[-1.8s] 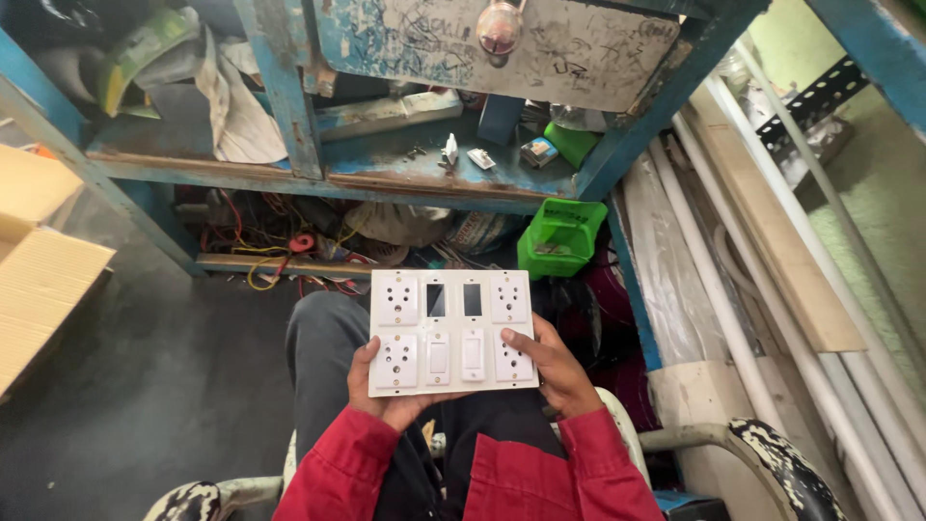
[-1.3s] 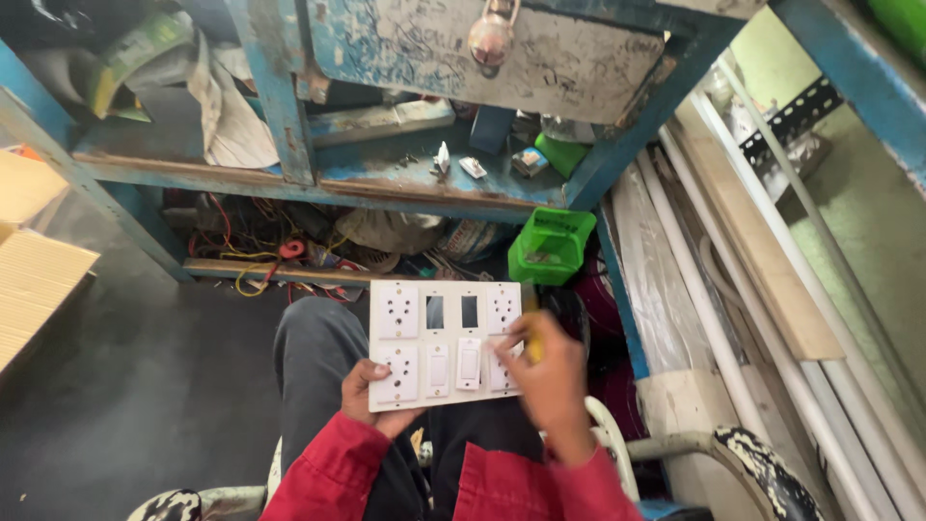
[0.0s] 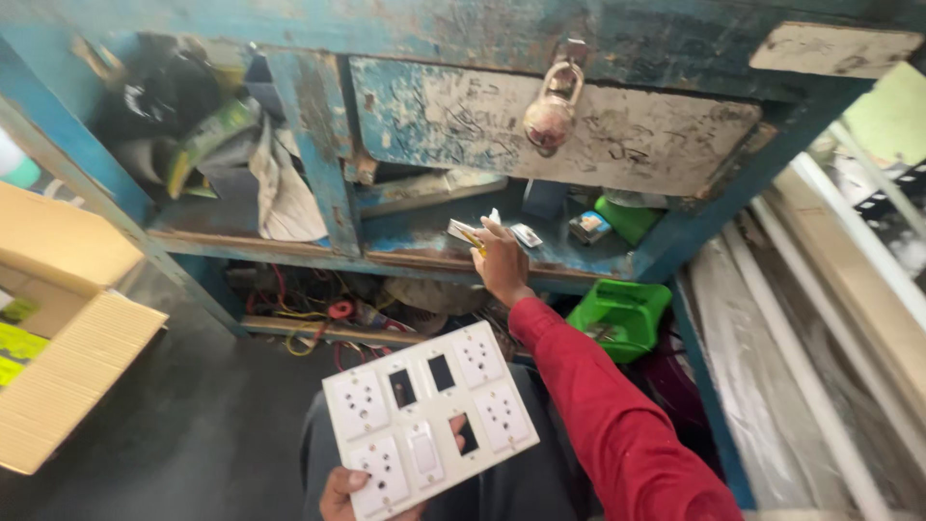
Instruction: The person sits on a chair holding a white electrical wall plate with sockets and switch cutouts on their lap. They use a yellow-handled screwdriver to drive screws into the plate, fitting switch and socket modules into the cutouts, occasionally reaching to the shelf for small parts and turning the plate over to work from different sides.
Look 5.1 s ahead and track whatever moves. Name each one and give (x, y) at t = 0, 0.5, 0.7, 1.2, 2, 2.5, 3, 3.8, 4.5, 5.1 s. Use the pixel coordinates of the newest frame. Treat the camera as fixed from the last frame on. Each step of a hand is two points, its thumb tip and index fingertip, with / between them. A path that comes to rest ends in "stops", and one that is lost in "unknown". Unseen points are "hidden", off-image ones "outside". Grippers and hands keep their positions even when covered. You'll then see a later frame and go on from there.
white electrical wall plate: (430, 418) (454, 460) (473, 473) (479, 460) (465, 461) stops
yellow-handled screwdriver: (479, 246) (621, 474) outside outside (489, 519) (490, 518) outside outside (474, 501) (475, 502)
left hand: (358, 479)/(404, 403) (371, 520)/(419, 428) outside/(446, 442) (408, 511)/(448, 451) outside/(438, 438) outside/(441, 437) (412, 515)/(436, 445) (408, 452)/(430, 453) (440, 502)/(436, 462) (445, 507)/(442, 464)
right hand: (475, 250)/(476, 234) (598, 485)/(590, 435) outside outside outside/(499, 518) (482, 520)/(493, 507) (485, 517)/(506, 489) outside (472, 509)/(505, 509) (475, 504)/(499, 509)

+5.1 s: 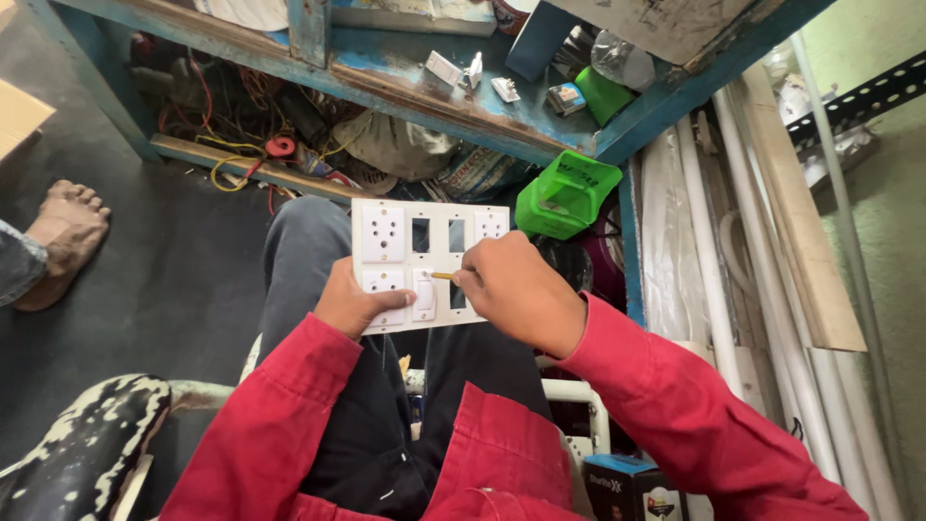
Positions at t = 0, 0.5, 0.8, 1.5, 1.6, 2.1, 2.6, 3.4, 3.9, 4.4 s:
right hand: (456, 276)/(474, 285) (470, 284)/(455, 275) (461, 276)/(451, 259) (466, 292)/(453, 278) (457, 288)/(460, 267) (465, 294)/(453, 267) (458, 264)/(484, 276) (450, 282)/(455, 267) (450, 284)/(466, 264) (452, 281)/(474, 278)

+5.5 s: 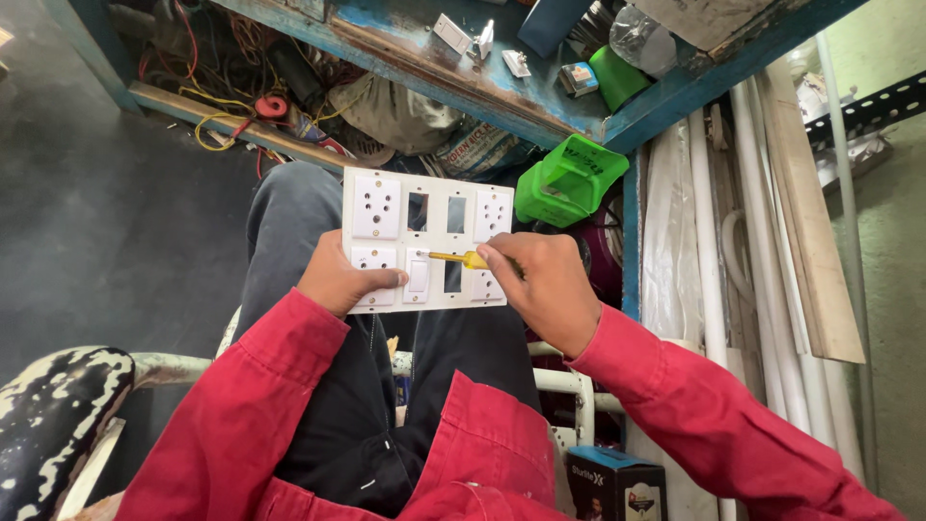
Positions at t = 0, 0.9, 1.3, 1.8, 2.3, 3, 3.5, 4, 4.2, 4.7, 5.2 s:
yellow-handled screwdriver: (470, 259) (430, 257) (446, 259) (436, 257) (429, 258) (431, 257) (451, 250) (457, 248) (455, 245) hidden hidden
left hand: (404, 279)/(401, 243) (402, 281)/(400, 245) (402, 281)/(402, 245) (392, 274)/(393, 239) stops
right hand: (485, 251)/(486, 253) (454, 271)/(457, 263) (444, 259)/(477, 263) (439, 260)/(467, 265) (436, 266)/(449, 263) (441, 263)/(464, 257) (453, 261)/(441, 247) (452, 257)/(448, 243) (452, 254)/(450, 241) (433, 264)/(409, 250) (420, 251)/(423, 238)

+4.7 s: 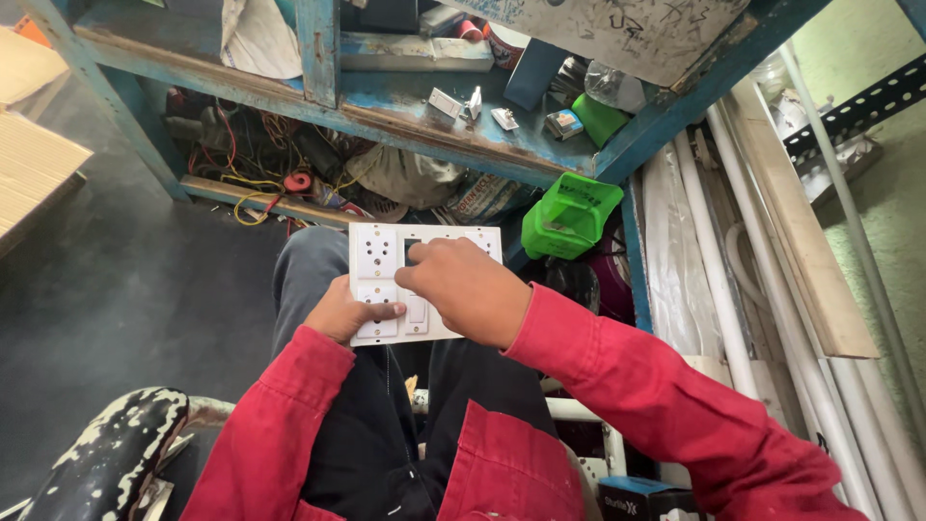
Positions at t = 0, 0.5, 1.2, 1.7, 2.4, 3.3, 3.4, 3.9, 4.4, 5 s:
right hand: (436, 294)/(413, 284) (423, 284)/(425, 272) (424, 287)/(453, 279) (432, 290)/(459, 284) (446, 294)/(448, 285) (454, 293)/(447, 286) (454, 295)/(449, 287) (436, 294)/(436, 280) (423, 296)/(441, 283) (434, 291)/(449, 283)

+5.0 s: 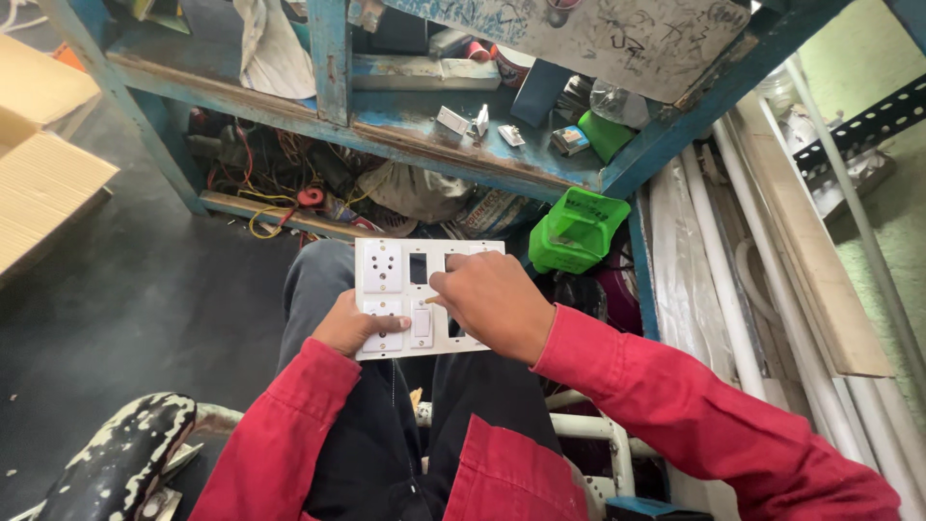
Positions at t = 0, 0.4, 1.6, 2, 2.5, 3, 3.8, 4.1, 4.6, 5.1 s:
white electrical wall plate: (433, 297) (432, 297) (434, 295) (434, 294) (433, 293) (433, 292) (432, 292) (433, 293) (430, 292) (469, 308)
yellow-handled screwdriver: (431, 300) hidden (434, 299) (445, 292) (441, 295) hidden hidden hidden (512, 237) (576, 287)
left hand: (405, 325)/(407, 294) (405, 325)/(407, 294) (406, 324)/(409, 291) (407, 323)/(408, 290) (405, 321)/(408, 293) (406, 322)/(407, 293) (406, 323)/(409, 294) (405, 324)/(408, 294) (393, 319)/(396, 286) (408, 244)/(468, 250)
right hand: (436, 304)/(451, 296) (447, 304)/(450, 301) (454, 306)/(449, 301) (450, 303)/(450, 295) (453, 302)/(450, 296) (448, 310)/(435, 304) (443, 307)/(431, 294) (448, 299)/(438, 296) (496, 234)/(518, 232) (533, 293)/(545, 286)

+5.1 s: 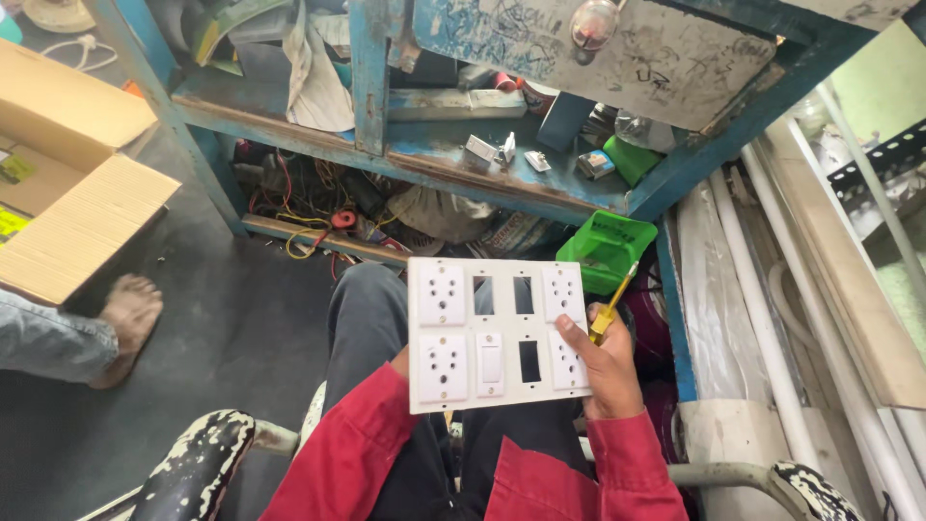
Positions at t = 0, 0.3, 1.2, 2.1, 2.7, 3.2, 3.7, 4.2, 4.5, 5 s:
white electrical wall plate: (501, 333) (500, 336) (503, 346) (502, 355) (501, 353) (495, 349) (492, 348) (492, 346) (486, 342) (487, 337)
yellow-handled screwdriver: (606, 314) (609, 318) (576, 344) (464, 335) (486, 333) (463, 336) (465, 345) (457, 323) (448, 338) (471, 318)
left hand: (443, 272)/(499, 277) (444, 272)/(503, 273) (462, 349)/(469, 338) (469, 362)/(473, 352) (467, 359)/(470, 345) (460, 358)/(465, 345) (460, 355)/(462, 339) (458, 356)/(462, 341) (453, 352)/(456, 336) (458, 348)/(459, 332)
right hand: (563, 320)/(574, 312) (565, 325)/(583, 316) (576, 341)/(599, 335) (483, 354)/(489, 350) (490, 352)/(503, 352) (472, 352)/(489, 346) (489, 349)/(491, 343) (473, 354)/(481, 348) (470, 345)/(475, 341) (474, 335)/(490, 336)

